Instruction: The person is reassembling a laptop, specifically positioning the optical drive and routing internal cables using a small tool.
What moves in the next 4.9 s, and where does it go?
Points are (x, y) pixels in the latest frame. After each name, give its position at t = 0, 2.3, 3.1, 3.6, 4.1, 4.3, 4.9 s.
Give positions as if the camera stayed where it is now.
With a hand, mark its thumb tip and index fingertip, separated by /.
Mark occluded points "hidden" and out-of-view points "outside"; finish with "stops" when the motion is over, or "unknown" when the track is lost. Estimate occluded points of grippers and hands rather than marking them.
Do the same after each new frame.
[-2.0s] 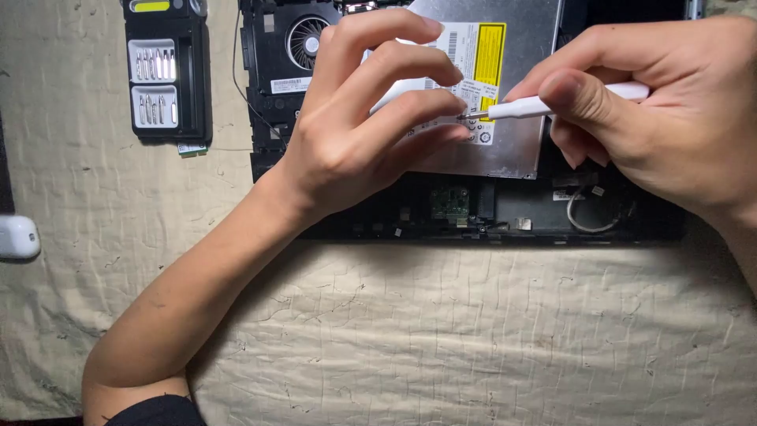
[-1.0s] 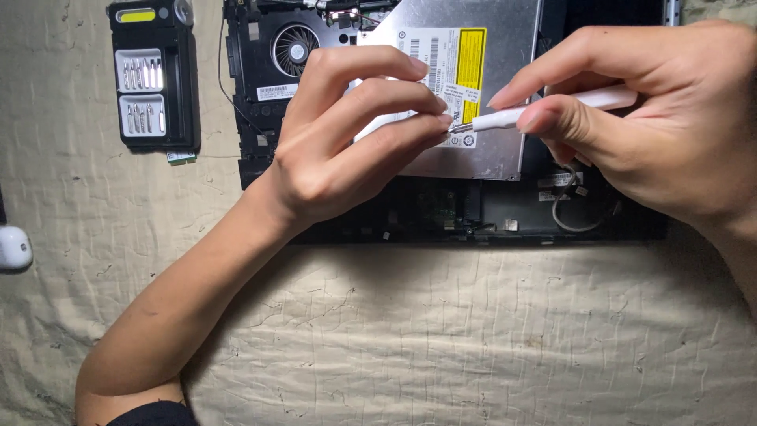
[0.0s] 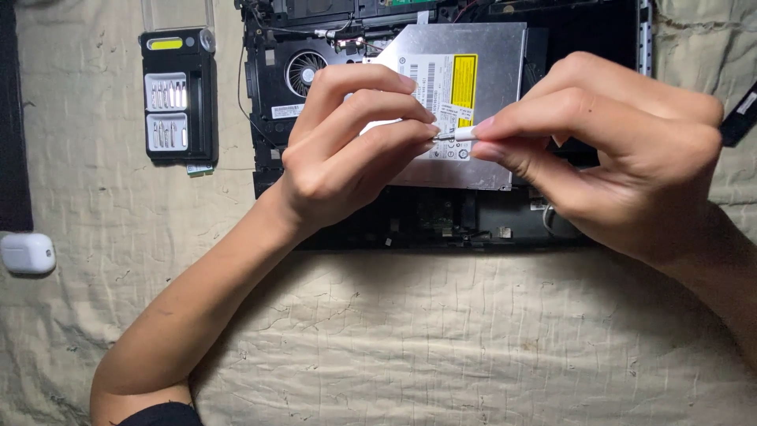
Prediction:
white precision screwdriver: (468, 134) hidden hidden hidden hidden (642, 77) (504, 113)
left hand: (426, 138)/(427, 125) (414, 137)/(404, 130) (407, 134)/(402, 127) (418, 130)/(410, 121) (413, 136)/(405, 124) (413, 143)/(405, 125) (406, 134)/(404, 120)

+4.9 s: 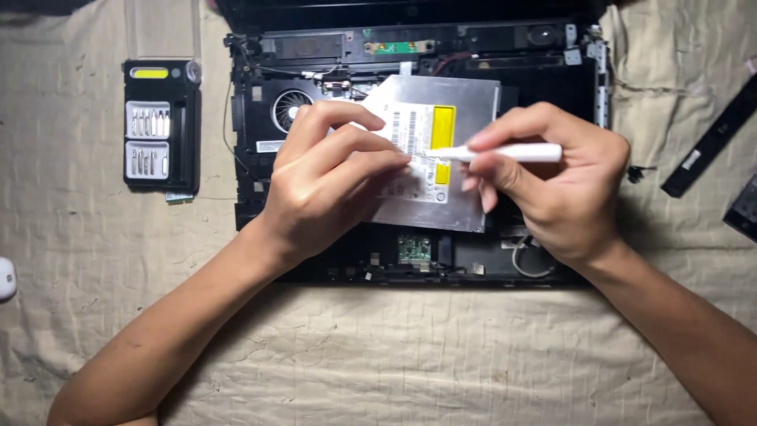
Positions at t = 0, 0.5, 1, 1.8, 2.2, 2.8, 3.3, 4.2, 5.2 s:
white precision screwdriver: (494, 154) (478, 167) (482, 167) (500, 228) (545, 220) (560, 215) (560, 213) (559, 193) (537, 174)
silver optical drive: (428, 150) (425, 150) (432, 151) (425, 150) (421, 146) (396, 130) stops
left hand: (405, 171)/(403, 156) (405, 171)/(394, 161) (412, 180)/(405, 163) (456, 269)/(468, 207) (432, 209)/(465, 197) (422, 183)/(440, 156) (425, 188)/(434, 146) (424, 192)/(436, 147) (451, 232)/(452, 195)
right hand: (473, 160)/(478, 144) (452, 171)/(464, 161) (449, 170)/(461, 163) (506, 234)/(513, 230) (534, 229)/(540, 229) (536, 213)/(536, 211) (535, 213)/(532, 209) (531, 182)/(530, 178) (516, 160)/(517, 165)

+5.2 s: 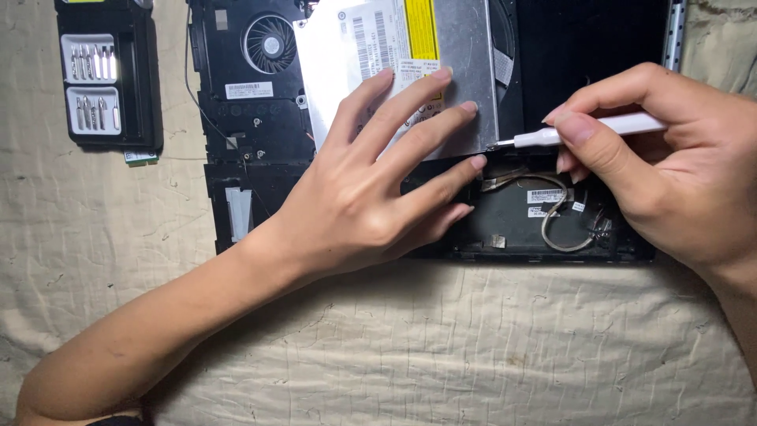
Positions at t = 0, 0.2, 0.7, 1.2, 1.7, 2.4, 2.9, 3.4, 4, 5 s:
left hand: (474, 205)/(477, 157) (483, 222)/(486, 161) (479, 218)/(479, 164) (476, 212)/(468, 166) (476, 208)/(469, 167) (476, 208)/(485, 158) (475, 210)/(485, 156) (475, 209)/(484, 152) (475, 202)/(486, 154) (471, 199)/(489, 152)

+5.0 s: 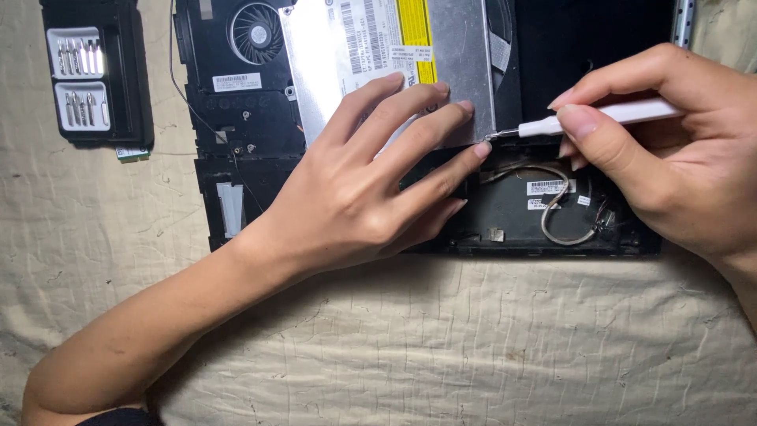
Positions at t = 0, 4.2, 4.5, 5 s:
white precision screwdriver: (597, 116) (509, 128) (544, 118) (556, 103)
left hand: (466, 193)/(485, 143) (471, 182)/(485, 142) (474, 184)/(486, 138) (475, 177)/(486, 132)
right hand: (566, 106)/(566, 101) (500, 92)/(529, 96) (520, 113)/(520, 102) (496, 98)/(535, 76)

